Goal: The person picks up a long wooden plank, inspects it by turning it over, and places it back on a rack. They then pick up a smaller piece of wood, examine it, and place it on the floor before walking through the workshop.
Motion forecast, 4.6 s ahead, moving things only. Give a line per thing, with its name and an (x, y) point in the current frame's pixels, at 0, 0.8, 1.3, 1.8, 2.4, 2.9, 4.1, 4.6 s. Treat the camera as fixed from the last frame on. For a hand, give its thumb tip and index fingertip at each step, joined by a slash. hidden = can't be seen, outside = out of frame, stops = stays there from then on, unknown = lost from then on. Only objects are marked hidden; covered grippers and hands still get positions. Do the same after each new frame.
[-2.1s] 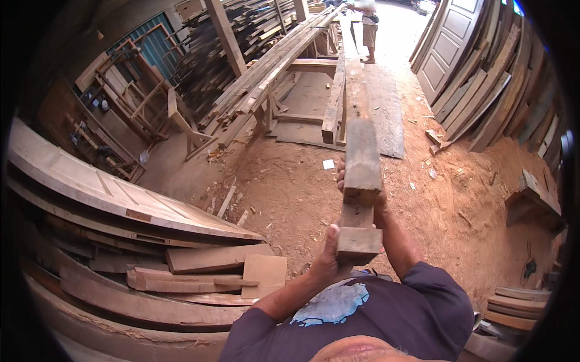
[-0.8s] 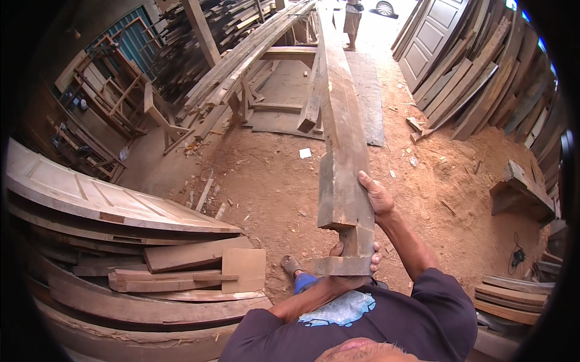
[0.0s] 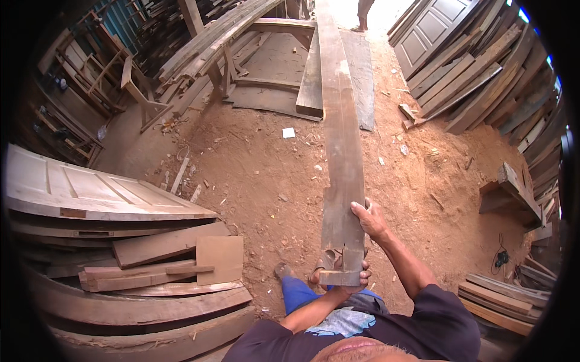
long notched wooden plank: (339, 104) (342, 95) (350, 102) (362, 108) (375, 100) (376, 111) (349, 68) (342, 62)
left hand: (343, 258)/(366, 251) (334, 257)/(337, 255) (342, 261)/(326, 261) (355, 265)/(340, 261) (378, 273)/(374, 270) (367, 196)/(363, 194) (338, 120)/(343, 131) (344, 142)/(350, 151)
right hand: (354, 206)/(353, 201) (346, 235)/(348, 231) (348, 238)/(335, 242) (365, 233)/(339, 233) (389, 230)/(362, 234) (387, 229)/(362, 236) (406, 127)/(397, 135) (352, 62)/(340, 72)

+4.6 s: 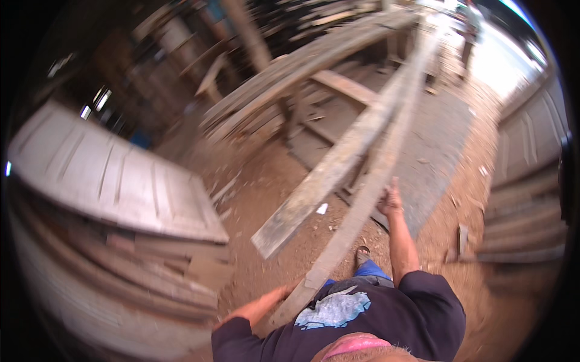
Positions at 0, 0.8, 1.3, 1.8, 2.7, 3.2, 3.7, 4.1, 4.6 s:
long notched wooden plank: (379, 176) (389, 171) (363, 200) (357, 187) (365, 181) (352, 193) (347, 205) (352, 194) (358, 190)
left hand: (301, 276)/(312, 282) (336, 236)/(350, 246) (283, 297)/(296, 306) (307, 253)/(321, 260) (310, 258)/(317, 255) (277, 287)/(290, 284) (267, 268)/(280, 274) (287, 273)/(296, 266) (289, 272)/(295, 264)
right hand: (396, 179)/(380, 182) (401, 175)/(381, 168) (346, 251)/(326, 241) (320, 261)/(310, 262) (376, 171)/(371, 175) (356, 202)/(351, 205) (329, 236)/(324, 238) (333, 237)/(325, 237) (375, 169)/(372, 175)

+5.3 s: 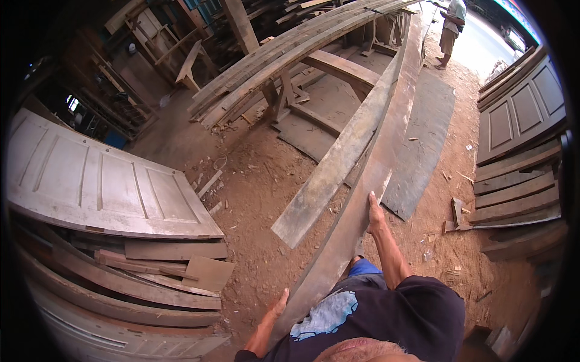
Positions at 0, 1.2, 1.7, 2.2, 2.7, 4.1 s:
long notched wooden plank: (372, 186) (391, 183) (390, 206) (334, 303) (356, 283) (361, 331)
left hand: (288, 289)/(294, 292) (331, 255)/(338, 264) (322, 281)/(330, 284) (308, 320)/(309, 316) (286, 331)/(295, 333) outside
right hand: (371, 192)/(361, 197) (406, 147)/(396, 146) (396, 199)/(388, 198) (391, 224)/(385, 229) (387, 247)/(377, 249) (391, 303)/(383, 303)

